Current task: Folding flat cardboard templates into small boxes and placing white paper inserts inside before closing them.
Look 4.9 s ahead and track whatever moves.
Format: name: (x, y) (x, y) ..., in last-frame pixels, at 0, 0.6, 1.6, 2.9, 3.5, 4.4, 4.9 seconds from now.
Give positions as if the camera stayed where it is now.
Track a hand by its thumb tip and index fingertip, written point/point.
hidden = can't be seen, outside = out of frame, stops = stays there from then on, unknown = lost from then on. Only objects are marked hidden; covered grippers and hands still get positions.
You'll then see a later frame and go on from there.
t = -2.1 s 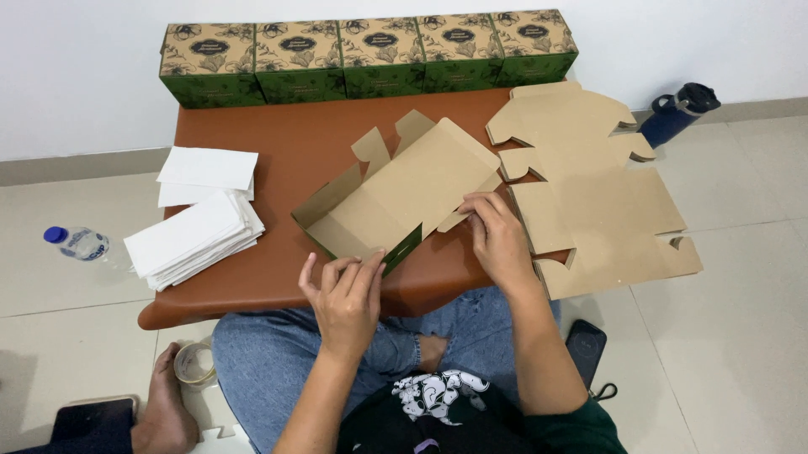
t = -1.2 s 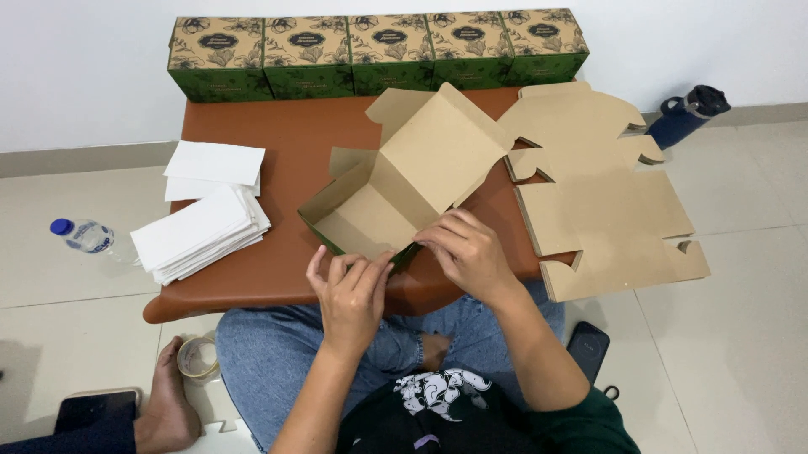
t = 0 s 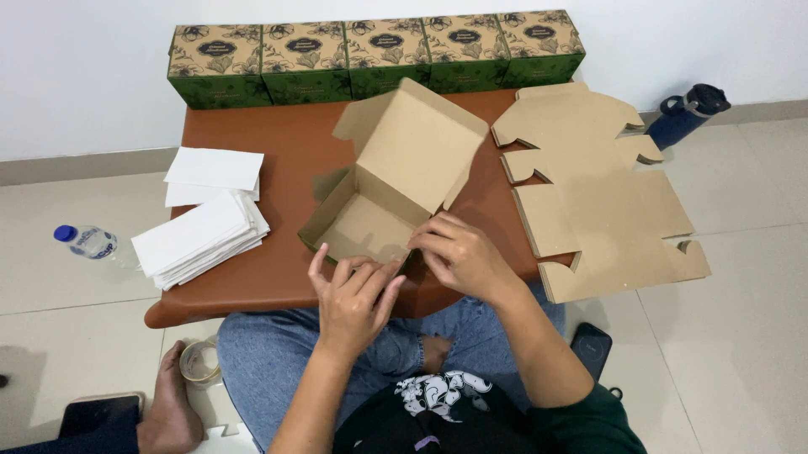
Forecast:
green and tan floral cardboard box: (389, 192) (374, 188) (361, 191) (388, 183) (399, 171) (401, 164) (401, 164)
left hand: (399, 274)/(398, 266) (366, 298)/(395, 265) (333, 234)/(340, 238) (369, 261)/(367, 256) (366, 236)/(365, 231) (220, 257)/(210, 236) (221, 253)/(211, 236)
right hand: (423, 243)/(414, 249) (451, 241)/(435, 241) (387, 265)/(375, 255) (438, 245)/(426, 243) (427, 234)/(419, 225) (259, 215)/(239, 218) (249, 215)/(242, 219)

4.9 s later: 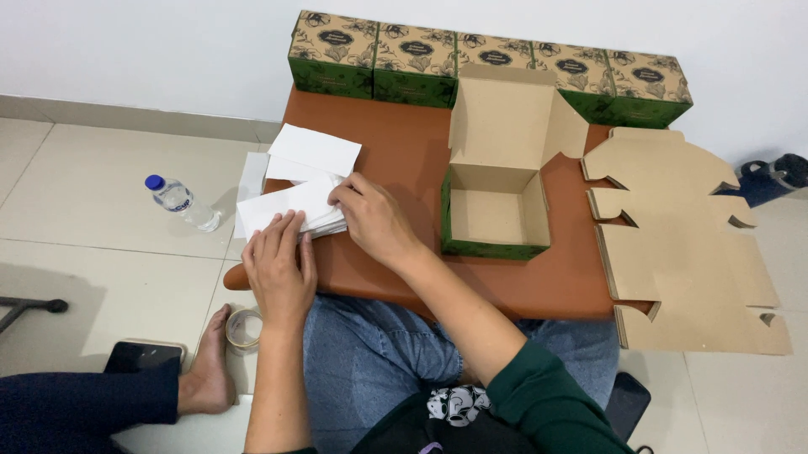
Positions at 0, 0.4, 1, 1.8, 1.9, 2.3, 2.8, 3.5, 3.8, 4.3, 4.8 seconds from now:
green and tan floral cardboard box: (499, 183) (499, 183) (499, 183) (499, 183) (499, 183) (499, 183) (499, 183) (504, 179) (503, 177) (502, 207) (504, 211)
white paper insert: (290, 207) (302, 205) (309, 224) (455, 266) (470, 256) (496, 202) (482, 212) (493, 213) (493, 213) (493, 213) hidden
left hand: (309, 233)/(303, 214) (302, 229)/(289, 208) (266, 233)/(273, 206) (407, 247)/(402, 246) (418, 233)/(414, 230) (445, 202)/(442, 198) (435, 196)/(444, 196) (446, 120)/(448, 101) (440, 129)/(444, 106) (447, 221)/(430, 161) (450, 228)/(455, 187)
right hand: (342, 201)/(335, 204) (340, 197)/(332, 199) (357, 263)/(339, 222) (443, 313)/(475, 244) (482, 284)/(507, 241) (527, 191)/(522, 179) (501, 192)/(500, 196) (571, 128)/(573, 121) (569, 126)/(578, 112) (544, 218)/(558, 197) (539, 231)/(556, 197)

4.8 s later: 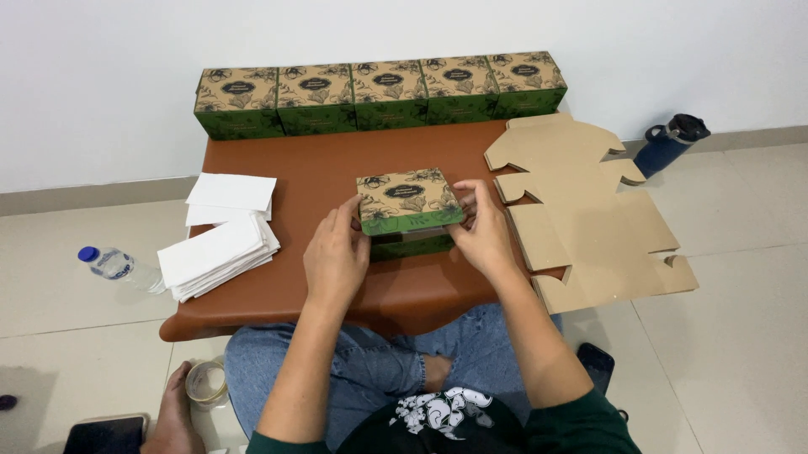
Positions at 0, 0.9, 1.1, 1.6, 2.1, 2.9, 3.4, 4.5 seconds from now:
green and tan floral cardboard box: (408, 211) (406, 210) (405, 211) (404, 211) (403, 211) (231, 83) (227, 73) (234, 76)
left hand: (365, 236)/(360, 198) (368, 242)/(367, 223) (366, 245)/(369, 230) (369, 244)/(371, 238) (372, 254)/(340, 214) (207, 124)/(185, 91) (206, 112)/(188, 82) (396, 251)/(399, 236)
right hand: (450, 223)/(457, 189) (452, 232)/(454, 214) (455, 233)/(451, 225) (451, 232)/(446, 225) (451, 241)/(456, 212) (289, 113)/(285, 72) (278, 105)/(275, 65) (441, 285)/(449, 297)

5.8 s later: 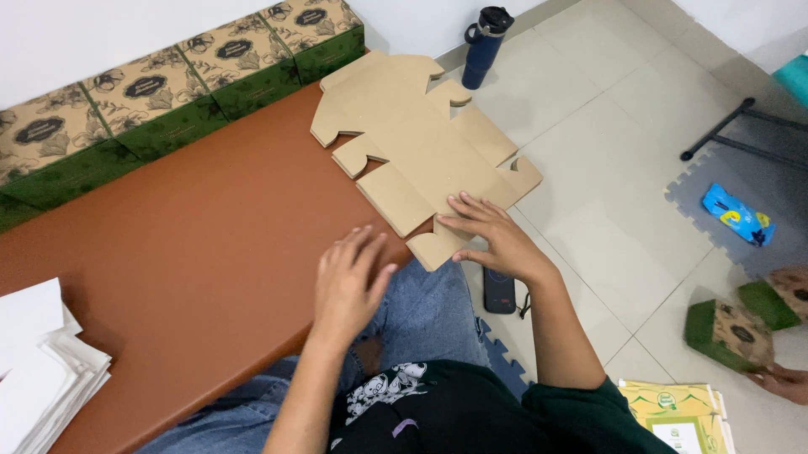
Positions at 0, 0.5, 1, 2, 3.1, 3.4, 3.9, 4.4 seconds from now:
flat cardboard box template: (419, 154) (422, 150) (422, 150) (213, 267) (216, 258) (220, 254) (234, 306) (236, 268)
left hand: (393, 270)/(385, 239) (452, 252)/(439, 237) (437, 237)/(438, 233) (142, 400)/(150, 392) (217, 351)/(200, 315) (215, 347)/(199, 311) outside/(200, 411) (175, 328)/(133, 321)
right hand: (449, 261)/(440, 220) (456, 249)/(445, 221) (477, 228)/(459, 203) (317, 300)/(303, 294) (215, 391)/(211, 329) (282, 321)/(288, 268) (382, 311)/(342, 308) (307, 248)/(308, 208)

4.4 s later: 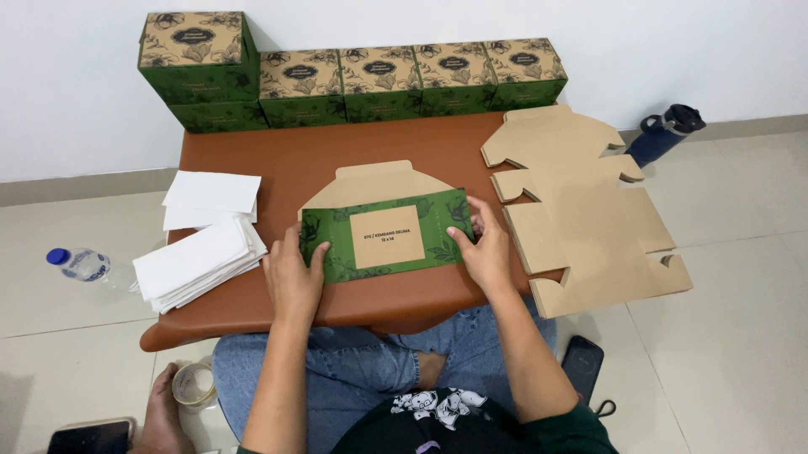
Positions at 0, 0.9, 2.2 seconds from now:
flat cardboard box template: (384, 224) (378, 222) (380, 241)
left hand: (327, 249)/(304, 230) (371, 248)/(356, 213) (380, 321)/(376, 290)
right hand: (448, 232)/(463, 200) (412, 237)/(418, 210) (406, 238)/(414, 225)

